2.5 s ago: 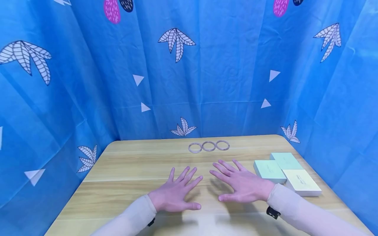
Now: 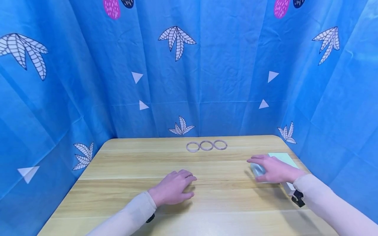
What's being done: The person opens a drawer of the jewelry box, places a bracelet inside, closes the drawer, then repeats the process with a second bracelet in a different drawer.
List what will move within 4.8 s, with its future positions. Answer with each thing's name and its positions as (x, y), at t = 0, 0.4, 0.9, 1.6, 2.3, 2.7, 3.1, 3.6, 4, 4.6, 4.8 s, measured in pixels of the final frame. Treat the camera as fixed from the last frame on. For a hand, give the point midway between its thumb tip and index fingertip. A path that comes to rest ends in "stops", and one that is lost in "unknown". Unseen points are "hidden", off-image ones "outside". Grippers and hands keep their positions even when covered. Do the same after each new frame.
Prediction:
mint green jewelry box with sliding drawer: (264, 171) (264, 171) (264, 171) (265, 171) (255, 168) (245, 168) (237, 168) (226, 170) (217, 172) (206, 174) (204, 174)
right hand: (249, 171) (253, 172) (256, 173) (256, 172) (247, 168) (238, 168) (229, 168) (218, 171) (208, 173) (198, 175) (196, 175)

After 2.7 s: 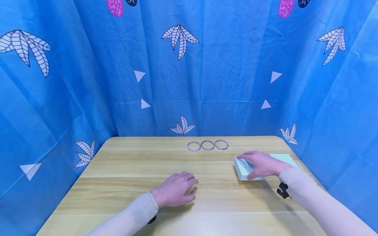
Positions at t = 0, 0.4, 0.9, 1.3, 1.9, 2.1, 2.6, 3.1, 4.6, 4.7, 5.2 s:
mint green jewelry box with sliding drawer: (247, 168) (239, 169) (228, 170) (219, 172) (208, 174) (205, 174) (200, 174) (196, 174) (190, 172) (188, 172) (183, 172)
left hand: (194, 190) (194, 191) (194, 189) (194, 188) (190, 186) (189, 186) (185, 183) (183, 178) (180, 173) (179, 172) (174, 172)
right hand: (239, 168) (231, 169) (219, 171) (210, 173) (199, 174) (197, 174) (190, 175) (186, 175) (192, 172) (191, 172) (187, 171)

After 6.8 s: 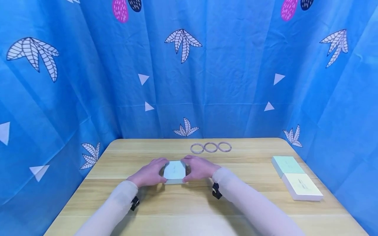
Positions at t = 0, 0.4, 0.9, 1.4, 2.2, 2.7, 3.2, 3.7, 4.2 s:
left hand: (166, 171) (166, 171) (166, 171) (165, 169) (170, 161) stops

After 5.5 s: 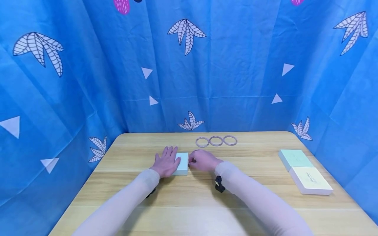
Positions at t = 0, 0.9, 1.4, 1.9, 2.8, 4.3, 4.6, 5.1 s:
right hand: (186, 166) (190, 166) (193, 166) (199, 166) (201, 167) (204, 166) (201, 166) (204, 158)

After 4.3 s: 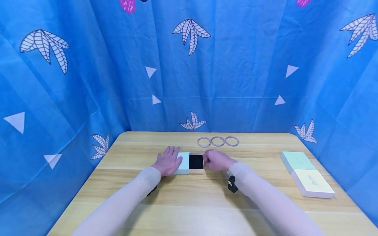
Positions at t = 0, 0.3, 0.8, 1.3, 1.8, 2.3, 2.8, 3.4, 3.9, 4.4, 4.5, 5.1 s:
right hand: (205, 166) (203, 166) (206, 158) (201, 150) (198, 147) (197, 146) (197, 145) stops

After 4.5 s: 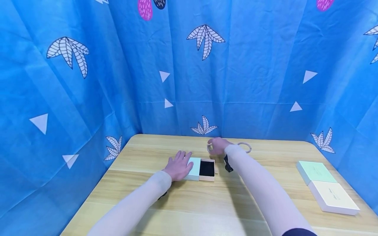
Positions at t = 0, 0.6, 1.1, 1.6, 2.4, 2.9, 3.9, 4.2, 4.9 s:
pale purple bangle bracelet: (213, 147) (213, 147) (213, 149) (214, 151) (216, 155) (216, 158) (212, 165) (210, 166) (207, 168)
right hand: (206, 148) (206, 147) (206, 149) (208, 151) (210, 157) (211, 161) (207, 168) (205, 168) (202, 171)

